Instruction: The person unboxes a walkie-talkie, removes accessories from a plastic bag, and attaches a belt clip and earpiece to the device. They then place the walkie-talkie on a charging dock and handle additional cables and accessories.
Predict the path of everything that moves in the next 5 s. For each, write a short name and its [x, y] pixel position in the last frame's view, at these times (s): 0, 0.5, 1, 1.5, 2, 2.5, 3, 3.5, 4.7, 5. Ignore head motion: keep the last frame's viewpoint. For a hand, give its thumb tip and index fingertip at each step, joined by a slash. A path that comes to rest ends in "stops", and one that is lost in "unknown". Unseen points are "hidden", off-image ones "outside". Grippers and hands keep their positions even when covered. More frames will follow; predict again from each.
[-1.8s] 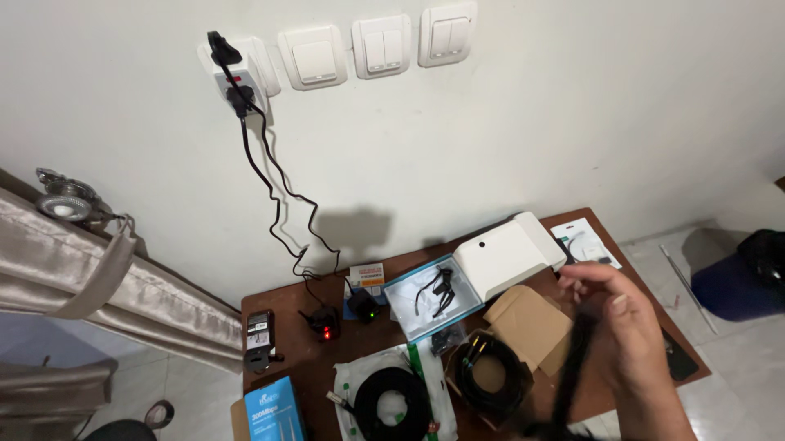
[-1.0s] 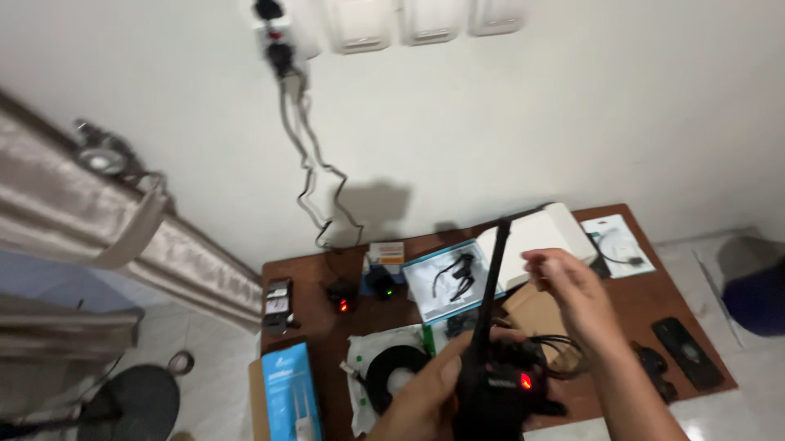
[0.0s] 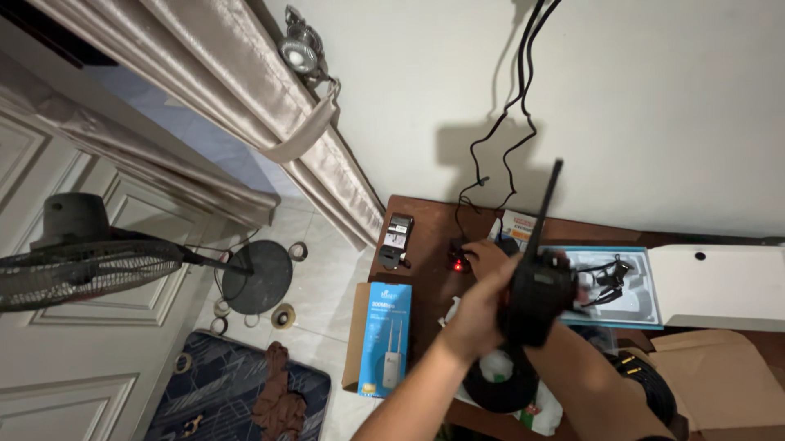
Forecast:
black walkie-talkie: [537, 300] [545, 263] [556, 261] [569, 275] [623, 328] [710, 380] [742, 335] [740, 303] [754, 222] [754, 218]
black earpiece with bundled cable: [580, 284] [599, 240] [614, 235] [634, 258] [707, 321] [773, 414] outside outside outside outside
left hand: [512, 260]/[549, 248] [517, 226]/[564, 221] [533, 217]/[581, 217] [545, 229]/[596, 226] [607, 279]/[669, 280] [723, 325]/[777, 335] [748, 279]/outside [750, 241]/outside [752, 165]/outside [752, 164]/outside
right hand: [466, 254]/[465, 245] [487, 264]/[486, 256] [494, 270]/[493, 264] [505, 279]/[504, 274] [730, 304]/[730, 290] outside/[784, 353] outside outside outside outside

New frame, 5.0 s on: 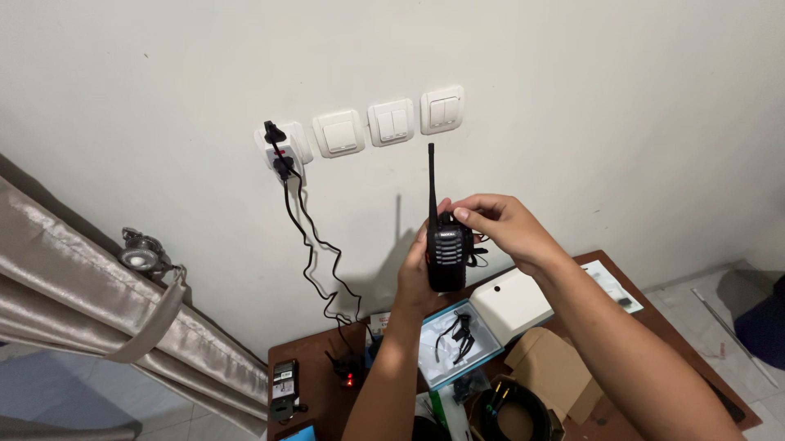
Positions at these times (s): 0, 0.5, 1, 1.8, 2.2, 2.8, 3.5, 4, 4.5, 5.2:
black walkie-talkie: [448, 255] [451, 257] [451, 262] [458, 274] [464, 283] [445, 283] [449, 289] [447, 284] stops
black earpiece with bundled cable: [478, 251] [482, 252] [484, 256] [483, 262] [489, 263] [501, 265] [495, 281] [493, 267] [493, 271] [491, 274]
left hand: [426, 231]/[447, 203] [432, 233]/[455, 205] [431, 238]/[456, 211] [430, 248]/[459, 234] [435, 259]/[465, 249] [416, 260]/[447, 250] [422, 262]/[455, 250] [421, 255]/[453, 247] [424, 255]/[460, 249] [422, 253]/[453, 245]
right hand: [459, 213]/[454, 218] [464, 209]/[458, 219] [468, 217]/[460, 220] [482, 260]/[479, 263] [492, 264]/[486, 273] [520, 260]/[510, 268] [500, 241]/[504, 232] [461, 245]/[454, 248] stops

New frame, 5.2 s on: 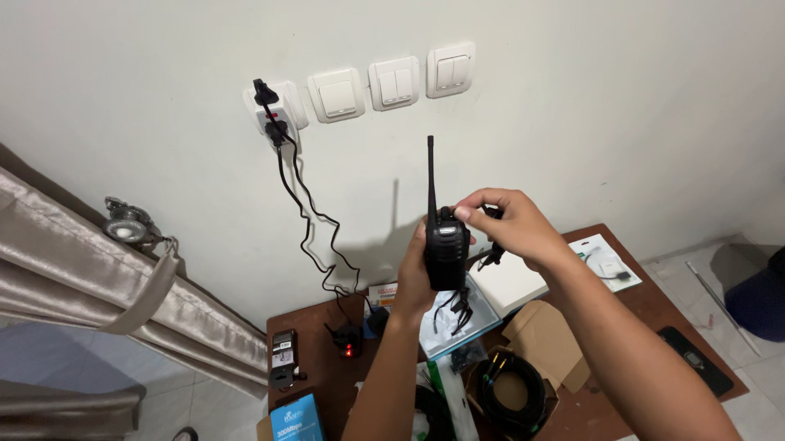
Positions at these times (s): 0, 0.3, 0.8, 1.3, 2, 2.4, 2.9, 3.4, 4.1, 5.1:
black walkie-talkie: [446, 252] [446, 253] [446, 254] [447, 254] [450, 259] [453, 262] [455, 264] [458, 267] [448, 266] [454, 274]
black earpiece with bundled cable: [492, 245] [491, 245] [495, 249] [492, 247] [489, 250] [492, 252] [496, 253] [498, 254] [520, 274] [517, 291]
left hand: [421, 223]/[453, 216] [421, 223]/[453, 214] [420, 226]/[453, 214] [419, 227]/[451, 212] [423, 230]/[457, 220] [426, 233]/[458, 220] [429, 233]/[462, 224] [432, 235]/[465, 224] [461, 249]/[454, 244] [487, 272]/[465, 255]
right hand: [460, 214]/[461, 219] [456, 215]/[455, 219] [457, 214]/[451, 217] [458, 210]/[454, 215] [454, 218]/[461, 223] [457, 219]/[464, 224] [465, 221]/[465, 227] [467, 221]/[471, 228] [526, 236]/[498, 242] [483, 294]/[493, 289]

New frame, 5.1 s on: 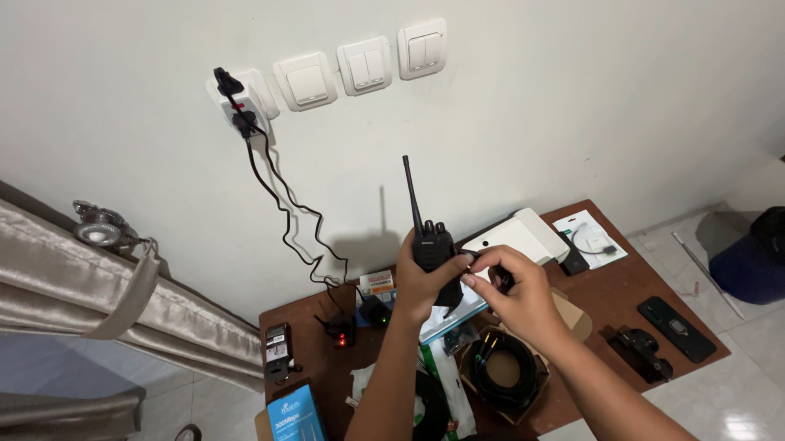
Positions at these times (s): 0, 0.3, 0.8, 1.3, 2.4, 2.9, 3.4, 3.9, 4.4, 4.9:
black walkie-talkie: [437, 261] [440, 263] [449, 271] [444, 268] [439, 262] [441, 263] [441, 263] [455, 263] [456, 266] [427, 281]
black earpiece with bundled cable: [500, 274] [516, 271] [525, 271] [514, 271] [502, 254] [500, 255] [488, 253] [491, 255] [489, 254] [462, 264]
left hand: [469, 257]/[447, 241] [473, 266]/[450, 243] [481, 281]/[463, 244] [476, 280]/[453, 237] [473, 280]/[453, 234] [473, 280]/[455, 233] [475, 279]/[454, 234] [487, 289]/[459, 248] [493, 291]/[461, 248] [423, 261]/[429, 251]
right hand: [467, 280]/[476, 273] [487, 266]/[495, 265] [495, 273]/[491, 267] [493, 269]/[491, 267] [480, 266]/[471, 263] [478, 268]/[470, 265] [475, 267]/[461, 237] [483, 273]/[467, 238] [486, 275]/[469, 240] [450, 274]/[428, 243]

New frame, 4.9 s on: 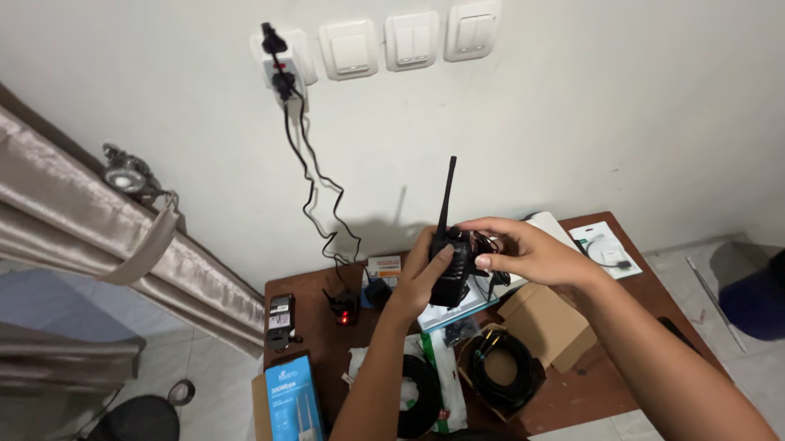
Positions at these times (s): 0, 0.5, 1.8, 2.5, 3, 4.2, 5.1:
black walkie-talkie: [450, 267] [419, 267] [387, 291] [390, 290] stops
black earpiece with bundled cable: [488, 255] [445, 255] [397, 283] hidden hidden hidden [408, 282]
left hand: [449, 246]/[456, 237] [427, 270]/[420, 250] [397, 310]/[364, 286] [393, 311]/[372, 283] [393, 311]/[372, 282] [395, 308]/[372, 281] [362, 320]/[333, 313]
right hand: [475, 263]/[456, 230] [426, 281]/[415, 247] [389, 290]/[376, 278] [388, 289]/[375, 279] [390, 284]/[383, 280] [396, 293]/[383, 280] [366, 324]/[364, 298]

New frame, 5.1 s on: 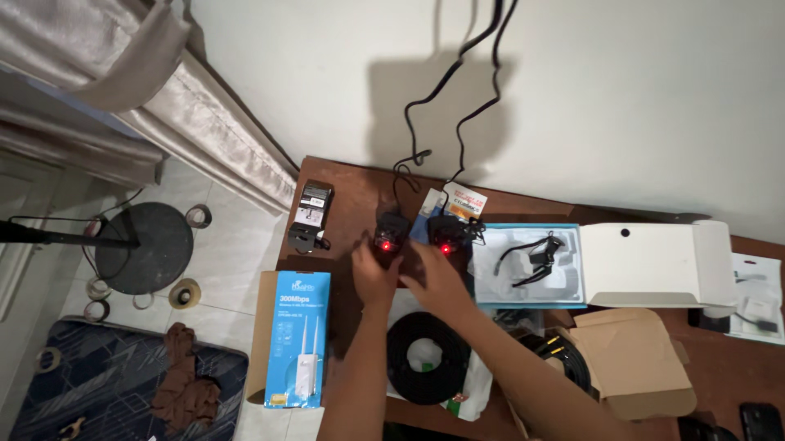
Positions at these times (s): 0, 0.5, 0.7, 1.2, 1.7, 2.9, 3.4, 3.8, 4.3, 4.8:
black walkie-talkie: [391, 229] [385, 229] [385, 234] [433, 256] [599, 267] [615, 203] [479, 255] [447, 288] [489, 284] [556, 297]
small clear plastic bag of accessories: [518, 323] [518, 323] [518, 323] [518, 323] [518, 323] [518, 323] [518, 323] [507, 329] [560, 340] [650, 371]
left hand: [398, 257]/[367, 235] [389, 242]/[367, 227] [387, 249]/[363, 227] [414, 294]/[440, 276] [670, 318]/[687, 279] outside/[773, 279] [574, 338]/[551, 288] [530, 372]/[512, 323] [571, 382]/[553, 326] [671, 404]/[637, 363]
right hand: [404, 278]/[414, 245] [376, 236]/[381, 212] [370, 246]/[378, 219] [437, 324]/[452, 275] outside outside [551, 328]/[558, 324] [523, 328]/[534, 329] [583, 341]/[570, 339] [632, 379]/[628, 376]

